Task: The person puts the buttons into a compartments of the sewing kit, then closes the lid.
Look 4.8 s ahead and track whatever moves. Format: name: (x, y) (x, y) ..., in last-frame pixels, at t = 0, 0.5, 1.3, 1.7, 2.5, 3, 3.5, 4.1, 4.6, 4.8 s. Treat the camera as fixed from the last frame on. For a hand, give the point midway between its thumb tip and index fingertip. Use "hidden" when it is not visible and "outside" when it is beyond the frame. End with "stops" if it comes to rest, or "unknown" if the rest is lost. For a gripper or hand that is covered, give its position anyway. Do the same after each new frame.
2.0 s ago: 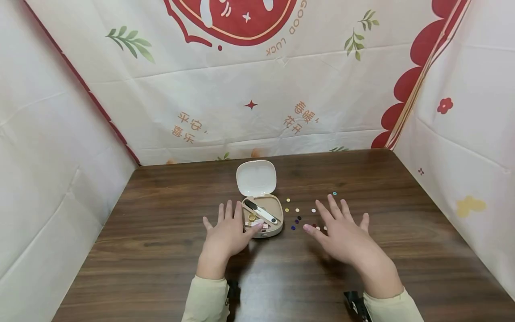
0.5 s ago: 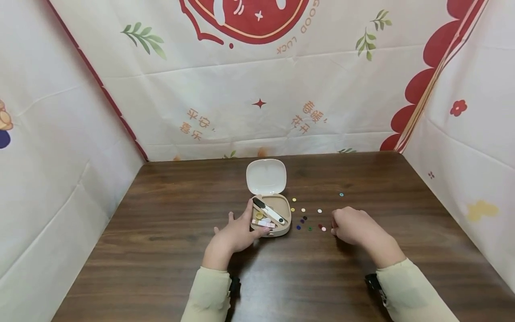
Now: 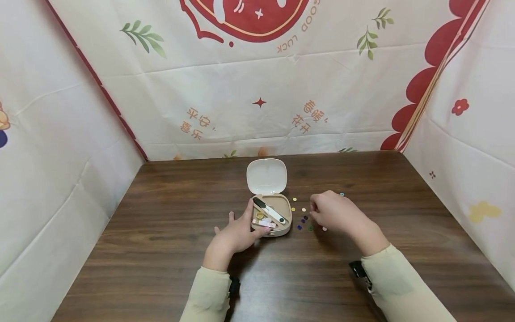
right hand: (321, 214) (302, 211) (297, 210) (296, 212) (300, 209) (318, 215) (337, 235) (335, 234) (333, 230) (333, 229)

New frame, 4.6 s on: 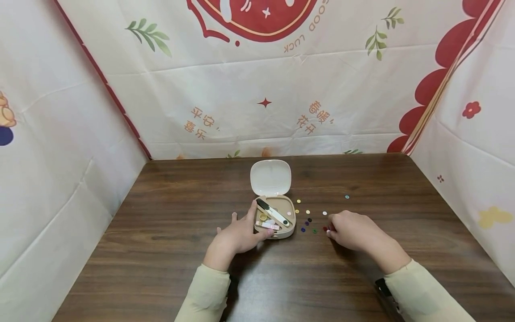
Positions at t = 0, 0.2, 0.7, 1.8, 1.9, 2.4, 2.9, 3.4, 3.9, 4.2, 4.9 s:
right hand: (338, 234) (338, 233) (338, 231) (333, 222) (333, 221) (320, 216) (306, 209) (298, 209) stops

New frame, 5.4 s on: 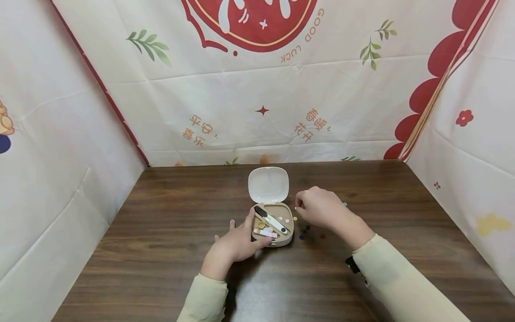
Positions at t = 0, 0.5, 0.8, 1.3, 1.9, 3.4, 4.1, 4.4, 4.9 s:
red button: (323, 236) (322, 235) (321, 235) hidden hidden hidden hidden hidden (286, 216)
right hand: (308, 210) (326, 232) (329, 236) (333, 237) (323, 227) (297, 218) (300, 219) (299, 219) (323, 210)

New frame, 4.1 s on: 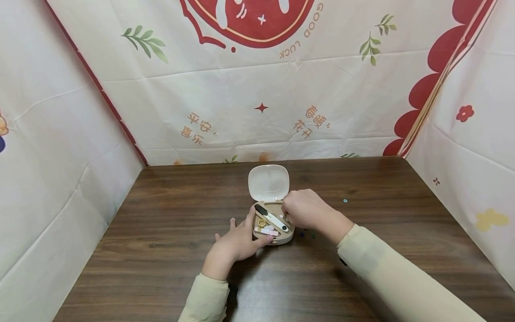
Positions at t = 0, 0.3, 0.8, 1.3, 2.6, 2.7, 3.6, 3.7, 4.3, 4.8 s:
white button: hidden hidden hidden (323, 217) (322, 217) (318, 214) (279, 211) stops
right hand: (300, 217) (299, 217) (324, 207) (336, 215) (331, 216) (327, 214) (288, 211) (288, 212) (296, 204) (319, 231)

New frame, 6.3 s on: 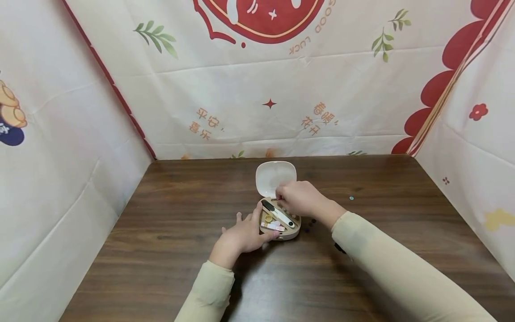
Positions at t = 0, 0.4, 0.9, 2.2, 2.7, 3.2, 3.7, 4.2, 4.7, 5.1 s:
right hand: (289, 203) (291, 207) (295, 204) (326, 225) (326, 222) (320, 204) (290, 203) (285, 204) (296, 206) (298, 208)

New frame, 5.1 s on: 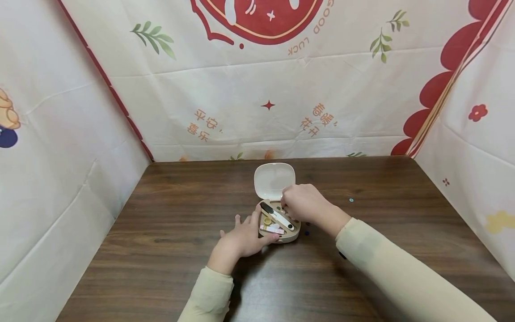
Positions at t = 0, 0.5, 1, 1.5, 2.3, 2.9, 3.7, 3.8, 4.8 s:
cream button: hidden (312, 215) (312, 215) (311, 215) (303, 205) hidden hidden hidden (287, 210)
right hand: (297, 210) (314, 200) (321, 215) (321, 215) (314, 205) (302, 207) (300, 210) (300, 210) (319, 233)

